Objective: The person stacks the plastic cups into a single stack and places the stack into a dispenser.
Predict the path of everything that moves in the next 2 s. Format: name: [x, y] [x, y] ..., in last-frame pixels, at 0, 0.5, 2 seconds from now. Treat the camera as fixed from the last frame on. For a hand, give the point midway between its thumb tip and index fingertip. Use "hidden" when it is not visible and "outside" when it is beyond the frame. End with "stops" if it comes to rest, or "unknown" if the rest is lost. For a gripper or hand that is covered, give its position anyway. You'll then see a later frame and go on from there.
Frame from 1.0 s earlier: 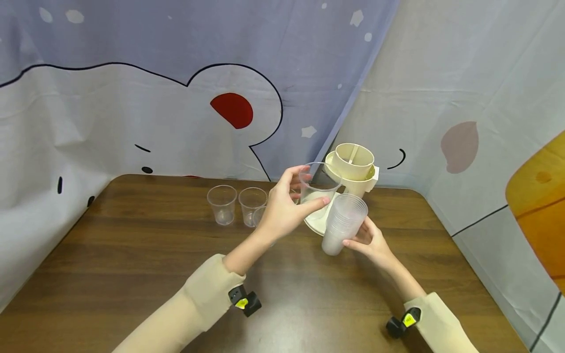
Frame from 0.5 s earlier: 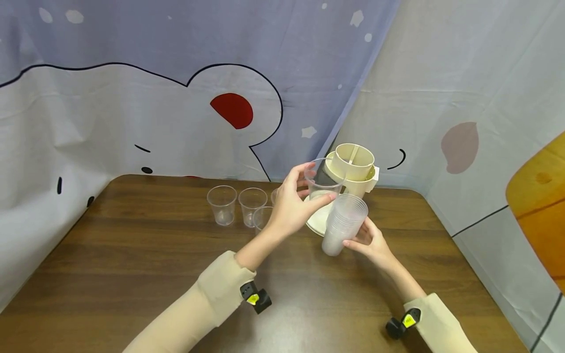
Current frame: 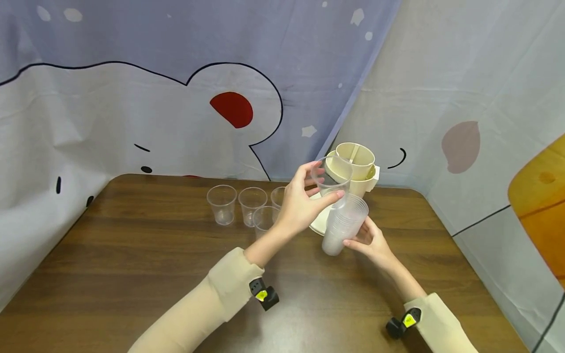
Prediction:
clear plastic cup: [331, 180] [337, 183] [351, 195]
left hand: [330, 177] [336, 175] [349, 188]

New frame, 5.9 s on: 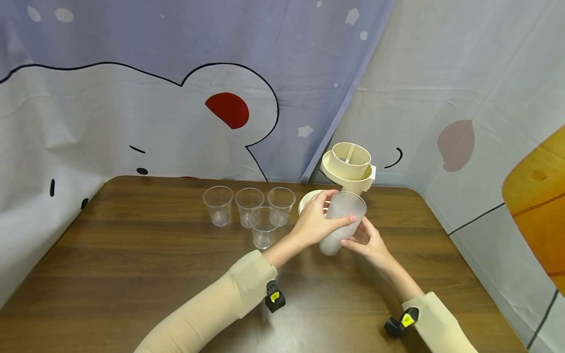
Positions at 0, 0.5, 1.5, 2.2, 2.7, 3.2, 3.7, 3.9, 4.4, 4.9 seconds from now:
left hand: [345, 202] [344, 203] [329, 197] [299, 187] [279, 181] [249, 179] [226, 180] [222, 182] [218, 190] [219, 197]

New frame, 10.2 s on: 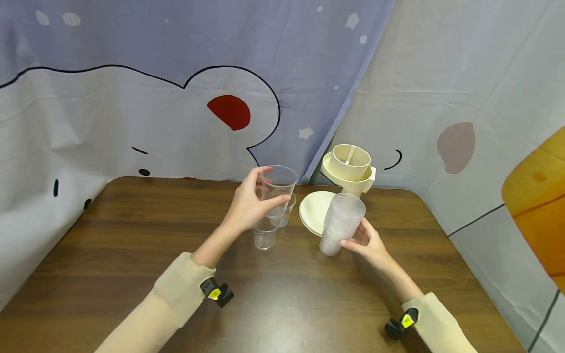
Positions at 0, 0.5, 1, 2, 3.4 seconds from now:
clear plastic cup: [278, 190] [288, 192] [298, 193] [315, 186] [339, 181]
left hand: [280, 183] [291, 184] [300, 184] [315, 181] [336, 174]

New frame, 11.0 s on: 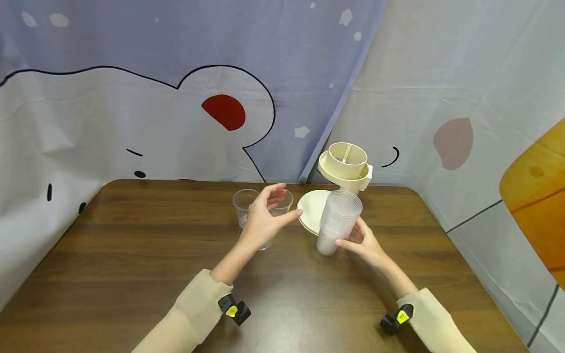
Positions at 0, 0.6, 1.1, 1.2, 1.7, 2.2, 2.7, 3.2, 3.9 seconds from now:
clear plastic cup: [261, 227] [261, 227] [261, 227] [261, 227] [261, 227] [265, 229] [268, 230] [271, 232] [281, 229]
left hand: [294, 197] [270, 206] [262, 217] [260, 219] [259, 225] [263, 224] [267, 224] [272, 225] [283, 219]

